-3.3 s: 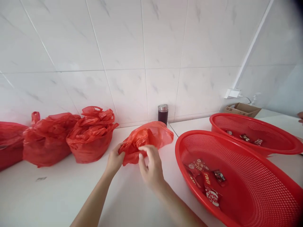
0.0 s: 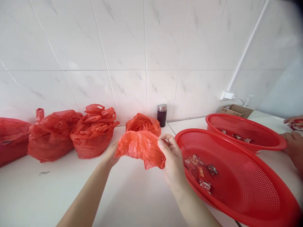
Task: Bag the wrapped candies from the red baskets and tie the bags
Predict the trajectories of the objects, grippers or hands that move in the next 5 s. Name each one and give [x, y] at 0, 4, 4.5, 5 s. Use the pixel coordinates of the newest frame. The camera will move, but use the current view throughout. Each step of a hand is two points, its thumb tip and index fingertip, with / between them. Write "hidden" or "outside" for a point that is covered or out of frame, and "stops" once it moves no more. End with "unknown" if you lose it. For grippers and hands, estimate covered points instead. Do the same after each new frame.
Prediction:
thin red plastic bag: [141, 148] [162, 177] [161, 183] [155, 182]
handful of red wrapped candies: [201, 173] [179, 129] [159, 175] hidden
left hand: [125, 138]/[124, 141] [144, 174]/[141, 159] [148, 181]/[144, 160] [141, 190]/[144, 165]
right hand: [160, 141]/[160, 143] [175, 129]/[173, 128] [164, 176]/[157, 178] unknown

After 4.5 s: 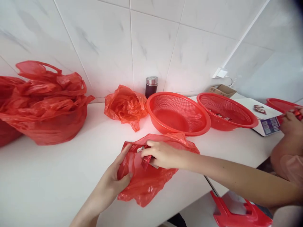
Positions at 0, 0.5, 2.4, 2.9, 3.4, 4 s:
thin red plastic bag: [149, 169] [143, 169] [150, 154] [148, 167] [145, 167] [137, 168]
handful of red wrapped candies: [147, 156] hidden [166, 170] [152, 188] hidden hidden
left hand: [134, 170]/[130, 145] [126, 181]/[129, 151] unknown

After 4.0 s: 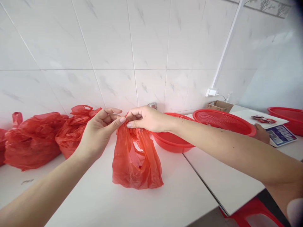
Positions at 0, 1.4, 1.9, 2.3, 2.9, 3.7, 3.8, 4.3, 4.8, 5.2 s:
thin red plastic bag: [136, 159] [127, 161] [132, 172] [127, 173] [133, 175] [134, 173] [131, 174] [128, 176] [133, 172] [129, 169]
left hand: [123, 117]/[121, 112] [131, 148]/[134, 148] [125, 145]/[133, 139] [110, 154]/[117, 154] [126, 153]/[127, 156] [125, 146]/[125, 153] [120, 146]/[120, 153] [117, 142]/[111, 152] [136, 164]/[136, 160] [132, 155]/[127, 160]
right hand: [128, 125]/[127, 124] [136, 131]/[129, 127] [135, 143]/[140, 148] [146, 152]/[145, 149] [144, 162]/[141, 161] [144, 162]/[144, 161] [143, 168]/[142, 167] [148, 179]/[144, 177] [150, 148]/[148, 143] [137, 162]/[136, 155]

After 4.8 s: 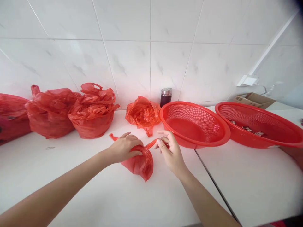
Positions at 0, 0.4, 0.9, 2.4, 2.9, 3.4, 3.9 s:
thin red plastic bag: [139, 161] [135, 157] [135, 162] [133, 152] [131, 153] [131, 154] [132, 158]
left hand: [142, 152]/[143, 148] [139, 143]/[133, 148] [141, 152]/[134, 154] [140, 140]/[134, 141] [140, 141]/[134, 142] [136, 143]/[132, 141] [119, 149]/[112, 159]
right hand: [160, 140]/[158, 133] [144, 151]/[143, 144] [145, 149]/[146, 151] [143, 139]/[143, 139] [143, 140]/[144, 141] [143, 141]/[144, 141] [135, 136]/[142, 143]

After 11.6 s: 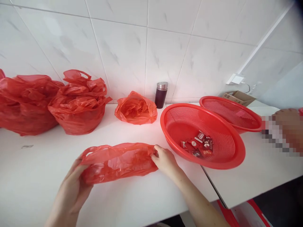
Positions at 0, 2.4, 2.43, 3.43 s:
thin red plastic bag: [118, 163] [150, 175] [151, 177] [149, 172]
small handful of red wrapped candies: [203, 140] [192, 122] [190, 120] [148, 168]
left hand: [93, 161]/[87, 149] [127, 169]/[129, 151] [127, 170]/[129, 151] [117, 157]/[119, 145]
right hand: [153, 155]/[153, 153] [187, 123]/[185, 117] [184, 120]/[183, 115] [190, 152]/[180, 129]

